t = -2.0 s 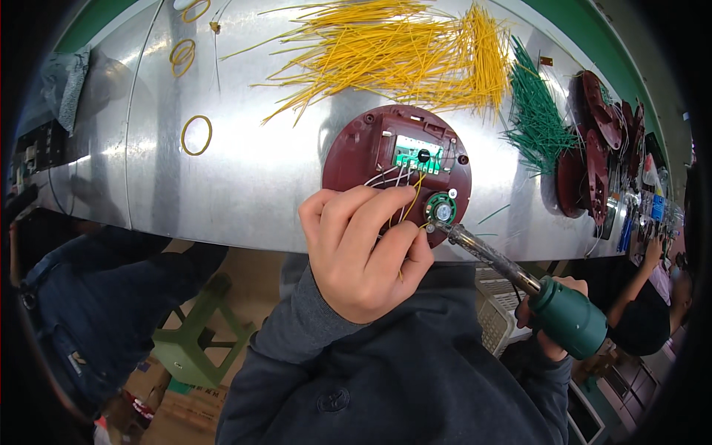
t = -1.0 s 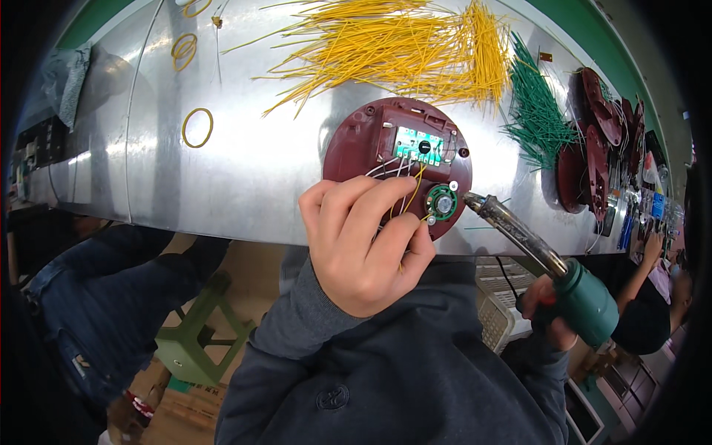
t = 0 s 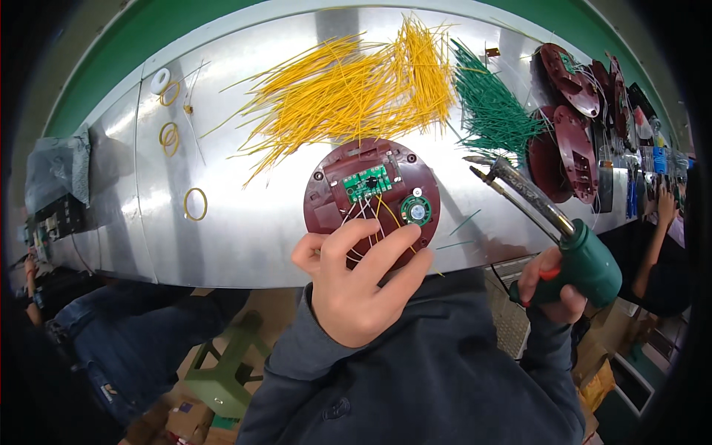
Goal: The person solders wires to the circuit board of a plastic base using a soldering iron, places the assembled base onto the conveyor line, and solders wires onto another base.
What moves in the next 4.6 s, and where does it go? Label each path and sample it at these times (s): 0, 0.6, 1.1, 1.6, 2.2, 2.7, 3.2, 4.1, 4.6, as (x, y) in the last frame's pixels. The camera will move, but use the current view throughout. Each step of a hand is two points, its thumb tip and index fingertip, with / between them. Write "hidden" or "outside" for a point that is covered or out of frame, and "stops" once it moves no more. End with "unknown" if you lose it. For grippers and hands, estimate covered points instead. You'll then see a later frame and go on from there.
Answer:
green soldering gun: (576, 250) (572, 267) (543, 303) (537, 313) (540, 306) (544, 298) (539, 299) (574, 269) (575, 229)
round maroon base with circuit board: (372, 205) (370, 203) (371, 203) (363, 205) (363, 210) (366, 215) (361, 217) stops
left hand: (397, 272)/(416, 257) (392, 247)/(392, 240) (386, 237)/(389, 231) (385, 234)/(388, 227) (385, 230)/(388, 225) (387, 229)/(390, 224) (391, 235)/(392, 226) (393, 230)/(394, 224) (390, 235)/(389, 230)
right hand: (567, 291)/(545, 261) (569, 312)/(544, 274) (518, 305)/(537, 299) (521, 338)/(537, 312) (530, 326)/(524, 318) (539, 341)/(519, 317) (529, 344)/(521, 321) (550, 319)/(540, 272) (561, 263)/(545, 232)

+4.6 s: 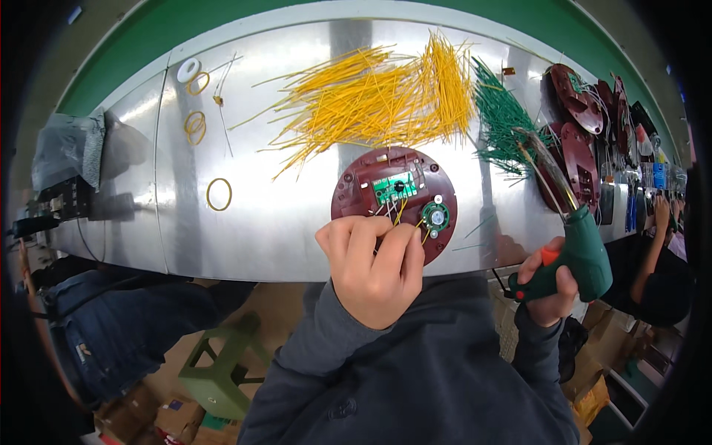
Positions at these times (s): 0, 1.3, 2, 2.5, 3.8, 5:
green soldering gun: (578, 236) (565, 266) (557, 238) (605, 267) (580, 321) hidden
round maroon base with circuit board: (394, 207) (392, 221) (387, 216) (348, 40) outside outside
round maroon base with circuit board: (576, 97) (576, 97) (576, 97) (576, 97) (615, 138) (376, 204)
left hand: (410, 235)/(411, 229) (396, 258)/(346, 209) (403, 227)/(343, 178) (378, 35)/outside (597, 118)/(597, 72) unknown
right hand: (566, 267)/(551, 239) (539, 298)/(545, 242) (539, 269)/(527, 222) (595, 283)/(589, 247) (573, 323)/(576, 303) (648, 196)/(647, 200)

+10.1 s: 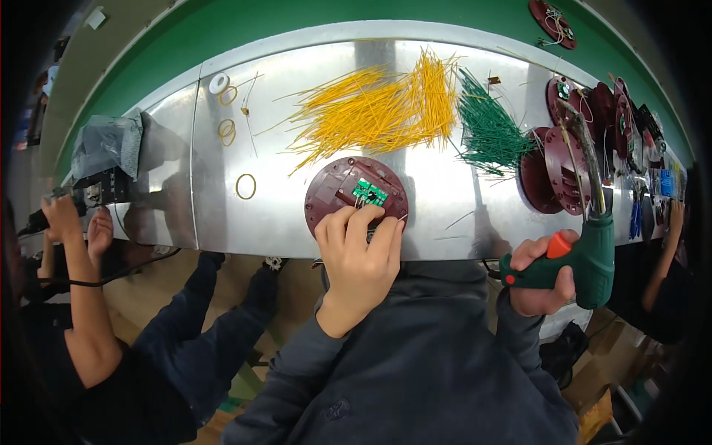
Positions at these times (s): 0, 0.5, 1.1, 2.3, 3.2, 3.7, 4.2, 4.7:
green soldering gun: (592, 247) (544, 249) (556, 258) (559, 253) (551, 246) (544, 239) (526, 229) (535, 220)
left hand: (396, 227)/(394, 219) (362, 218)/(354, 214) (361, 217)/(354, 210) (363, 214)/(355, 211) stops
right hand: (570, 270)/(565, 227) (522, 256)/(509, 262) (534, 288)/(529, 262) (526, 313)/(523, 286) (511, 281)/(528, 256) (516, 268)/(535, 246) (523, 257)/(500, 249) (522, 277)/(513, 245)

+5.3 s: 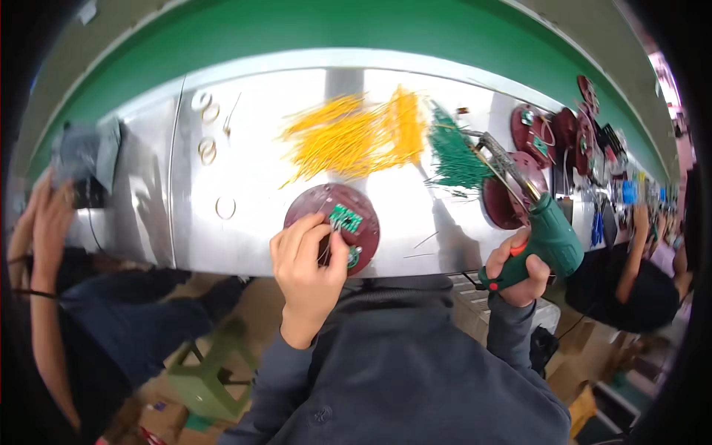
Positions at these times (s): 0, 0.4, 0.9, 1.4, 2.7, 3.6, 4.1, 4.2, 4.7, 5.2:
green soldering gun: (547, 225) (553, 244) (551, 249) (507, 266) (493, 261) (504, 252) (501, 247) (499, 239) (511, 235) (511, 229)
short green wire: (421, 256) (404, 248) (382, 237) (359, 226) (350, 225) (352, 227) hidden hidden hidden hidden
left hand: (333, 236)/(326, 228) (405, 254)/(407, 243) (410, 248)/(409, 250) (349, 234)/(346, 231) (346, 234)/(342, 231) (348, 233)/(343, 231) (345, 230)/(338, 223) (344, 231)/(340, 227) (369, 242)/(372, 229) (349, 243)/(361, 229)
right hand: (533, 261)/(515, 240) (537, 265)/(526, 245) (535, 270)/(525, 248) (502, 296)/(482, 267) (474, 280)/(470, 282) (486, 272)/(481, 267) (487, 278)/(474, 268) (485, 277)/(477, 261) (500, 267)/(484, 254) (502, 259)/(487, 248)

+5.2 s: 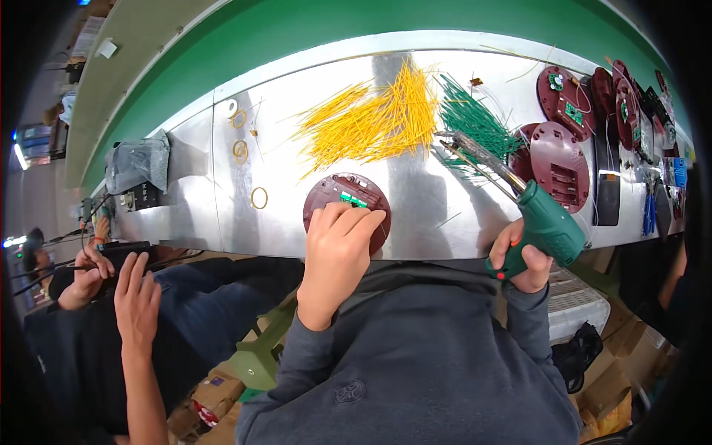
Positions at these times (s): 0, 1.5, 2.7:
green soldering gun: (540, 214) (517, 261) (507, 259)
right hand: (527, 248)/(515, 234) (486, 283)/(491, 270) (486, 278)/(483, 275)

